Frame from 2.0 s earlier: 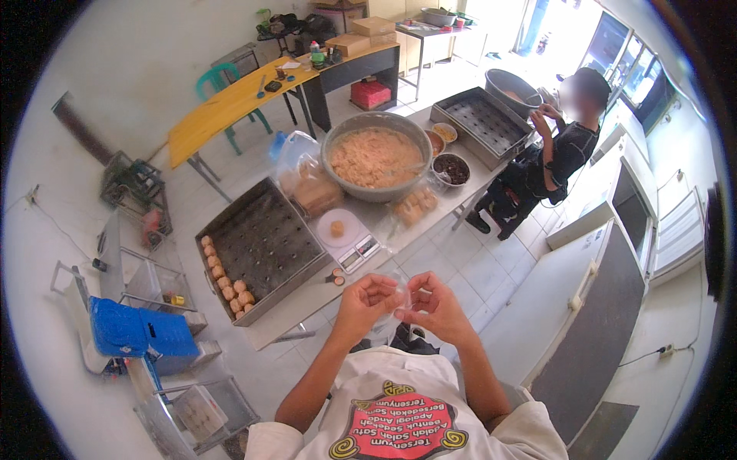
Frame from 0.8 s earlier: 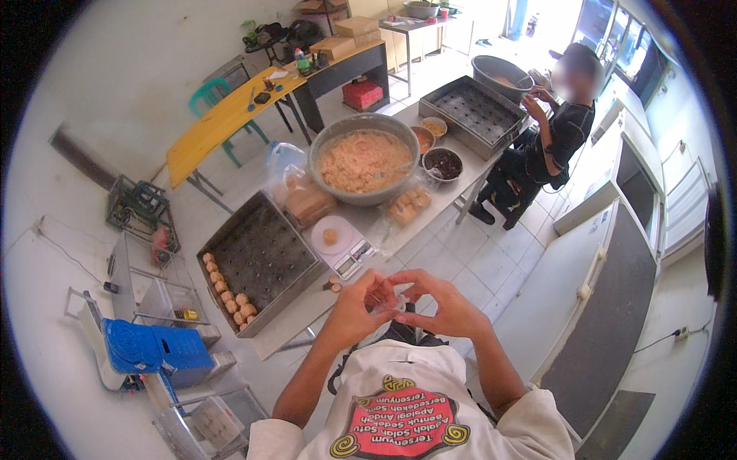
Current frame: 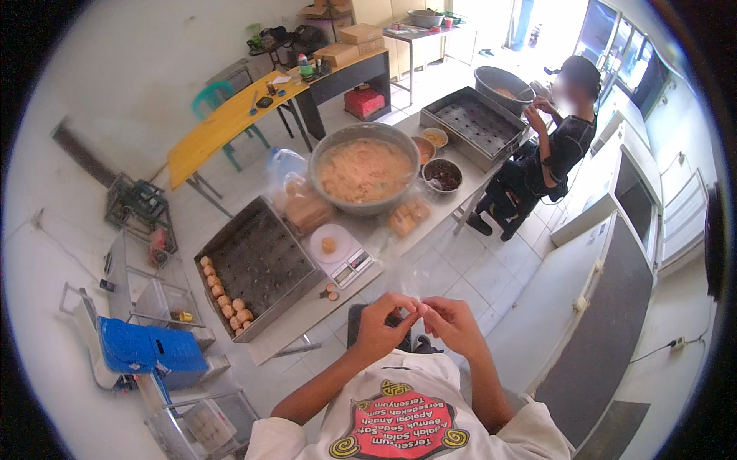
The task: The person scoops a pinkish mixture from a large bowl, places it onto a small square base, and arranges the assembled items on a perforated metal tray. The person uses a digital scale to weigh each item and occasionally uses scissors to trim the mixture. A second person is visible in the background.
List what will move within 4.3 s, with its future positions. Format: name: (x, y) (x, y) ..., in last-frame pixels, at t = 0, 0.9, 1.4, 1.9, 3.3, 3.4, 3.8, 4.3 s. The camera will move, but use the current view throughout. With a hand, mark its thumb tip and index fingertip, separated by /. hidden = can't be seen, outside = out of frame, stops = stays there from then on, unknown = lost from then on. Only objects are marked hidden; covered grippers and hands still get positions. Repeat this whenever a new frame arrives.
left hand: (416, 313)/(408, 307) (432, 330)/(428, 324) (453, 335)/(446, 329) (433, 311)/(428, 307) (317, 288)/(310, 284) (322, 294)/(316, 290) (327, 295)/(323, 289) (320, 275)/(314, 266)
right hand: (423, 309)/(418, 306) (434, 297)/(427, 282) (446, 263)/(417, 264) (439, 228)/(404, 221) (433, 187)/(424, 175) (419, 195)/(415, 182) (366, 200)/(367, 198) (361, 180)/(362, 175)

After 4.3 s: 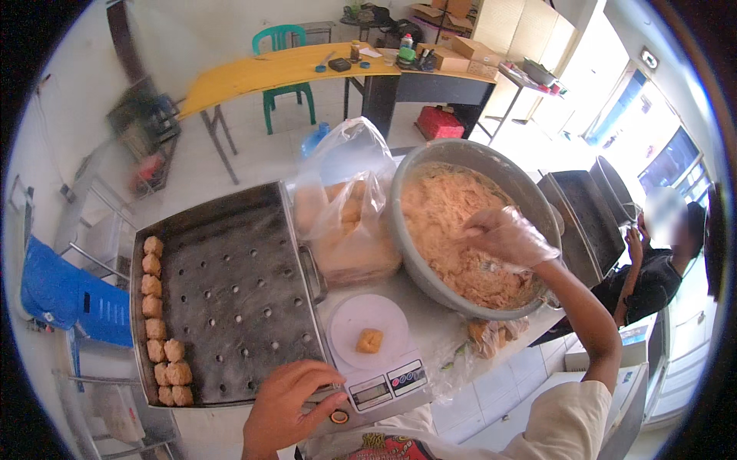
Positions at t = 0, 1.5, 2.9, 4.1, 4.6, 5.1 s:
fried tofu cube: (370, 340) (355, 367) (349, 365) (348, 366) (381, 366) (386, 369)
dollop of pinkish mixture: hidden hidden hidden hidden (452, 338) (402, 358)
left hand: (341, 397)/(334, 377) (362, 391)/(359, 353) (356, 386)/(353, 349) (356, 385)/(353, 348) (385, 385)/(377, 352) (393, 385)/(379, 358)
right hand: (470, 243)/(470, 233) (468, 235)/(461, 219) (494, 203)/(493, 196) (505, 219)/(491, 211) (446, 354)/(432, 320) (406, 365)/(403, 350)

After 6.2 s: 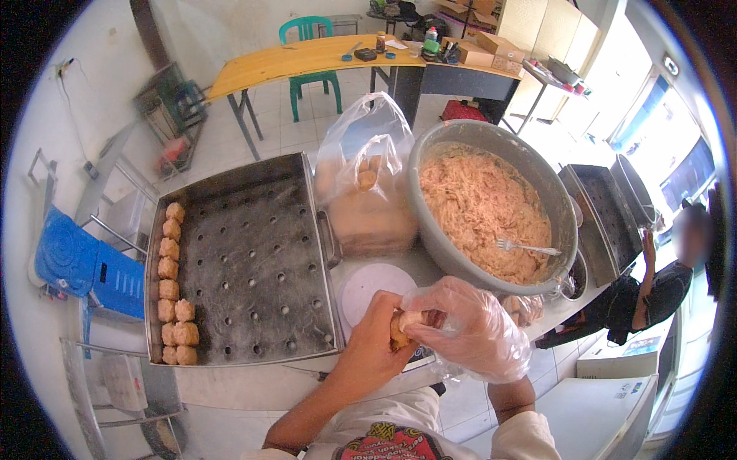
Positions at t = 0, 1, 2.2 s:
dollop of pinkish mixture: (410, 320) (405, 320) (393, 321)
right hand: (419, 328)/(416, 308) (432, 338)/(419, 316) (400, 378)/(407, 327)

